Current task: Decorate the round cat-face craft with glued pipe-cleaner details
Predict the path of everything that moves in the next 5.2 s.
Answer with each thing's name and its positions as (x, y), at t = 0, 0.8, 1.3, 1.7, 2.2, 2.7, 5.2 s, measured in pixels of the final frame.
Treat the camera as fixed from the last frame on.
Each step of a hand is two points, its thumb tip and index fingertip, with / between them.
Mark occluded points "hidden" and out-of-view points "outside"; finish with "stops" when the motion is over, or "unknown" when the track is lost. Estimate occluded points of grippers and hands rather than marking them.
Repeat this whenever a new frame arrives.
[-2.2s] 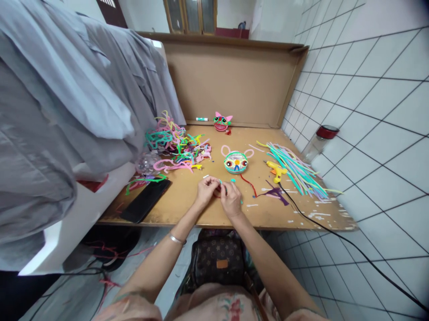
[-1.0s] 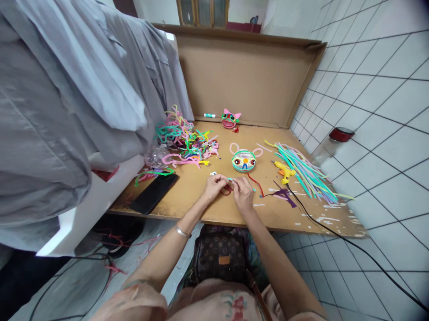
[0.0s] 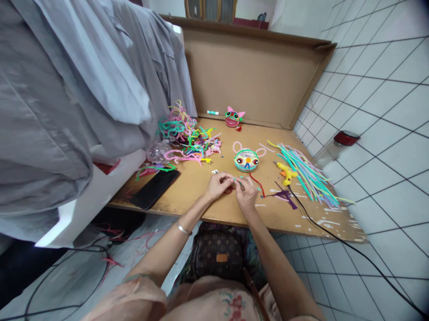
right hand: (236, 181)/(233, 181) (234, 180)/(233, 181) (236, 181)/(233, 181) (235, 181)/(231, 179) (234, 180)/(232, 180) (236, 179)/(233, 180) (265, 154)/(265, 151)

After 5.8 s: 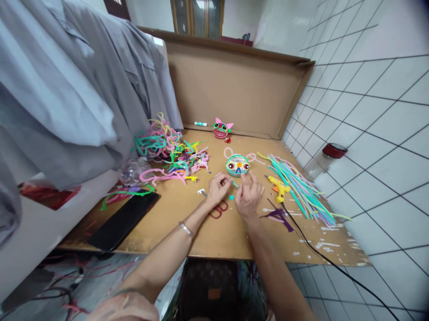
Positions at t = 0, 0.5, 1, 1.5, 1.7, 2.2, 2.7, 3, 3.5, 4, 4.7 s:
right hand: (242, 185)/(240, 173) (234, 184)/(231, 182) (236, 184)/(233, 183) (234, 185)/(231, 183) (236, 183)/(233, 182) (234, 184)/(233, 184) (236, 184)/(235, 185) (235, 185)/(235, 185) (235, 185)/(234, 181) (237, 184)/(233, 184) (236, 184)/(235, 184)

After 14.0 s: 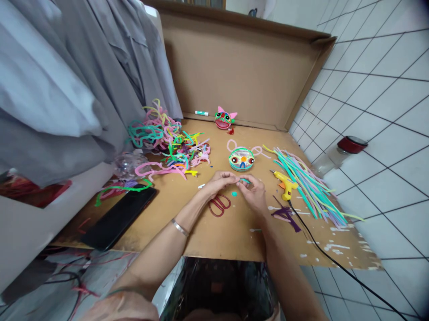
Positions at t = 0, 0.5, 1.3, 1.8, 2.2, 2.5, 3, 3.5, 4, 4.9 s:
right hand: (238, 182)/(237, 180) (244, 178)/(240, 180) (239, 180)/(238, 179) (238, 182)/(236, 179) (243, 179)/(239, 180) (246, 180)/(242, 178) (243, 182)/(239, 180) (239, 181)/(239, 180) (240, 181)/(239, 181) (237, 183)/(238, 175)

